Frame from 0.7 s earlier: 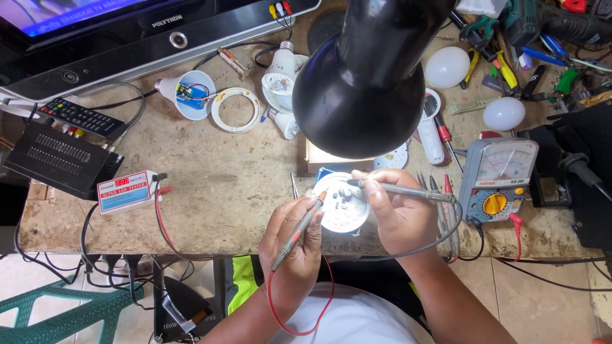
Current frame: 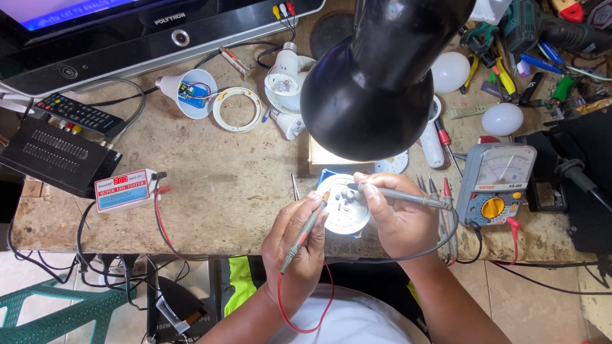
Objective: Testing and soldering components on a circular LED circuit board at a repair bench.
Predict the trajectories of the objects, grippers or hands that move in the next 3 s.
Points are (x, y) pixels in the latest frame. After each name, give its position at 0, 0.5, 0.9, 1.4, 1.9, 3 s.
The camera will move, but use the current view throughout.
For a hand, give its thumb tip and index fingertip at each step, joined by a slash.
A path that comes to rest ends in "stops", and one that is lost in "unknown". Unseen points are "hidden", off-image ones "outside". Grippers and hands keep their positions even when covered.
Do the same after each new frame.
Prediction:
grey test probe with red tip and red lead: (304, 235) (305, 235) (304, 235) (303, 238) (302, 237) (244, 213)
grey test probe with black lead: (402, 196) (400, 196) (400, 196) (401, 196) (401, 196) (388, 225)
left hand: (321, 216)/(319, 201) (322, 216)/(320, 201) (322, 217)/(319, 202) (322, 217)/(321, 203) (319, 218)/(319, 203) (237, 207)/(246, 192)
right hand: (368, 188)/(365, 184) (366, 187)/(364, 184) (366, 188)/(362, 184) (367, 186)/(363, 185) (368, 188)/(363, 188) (397, 227)/(386, 206)

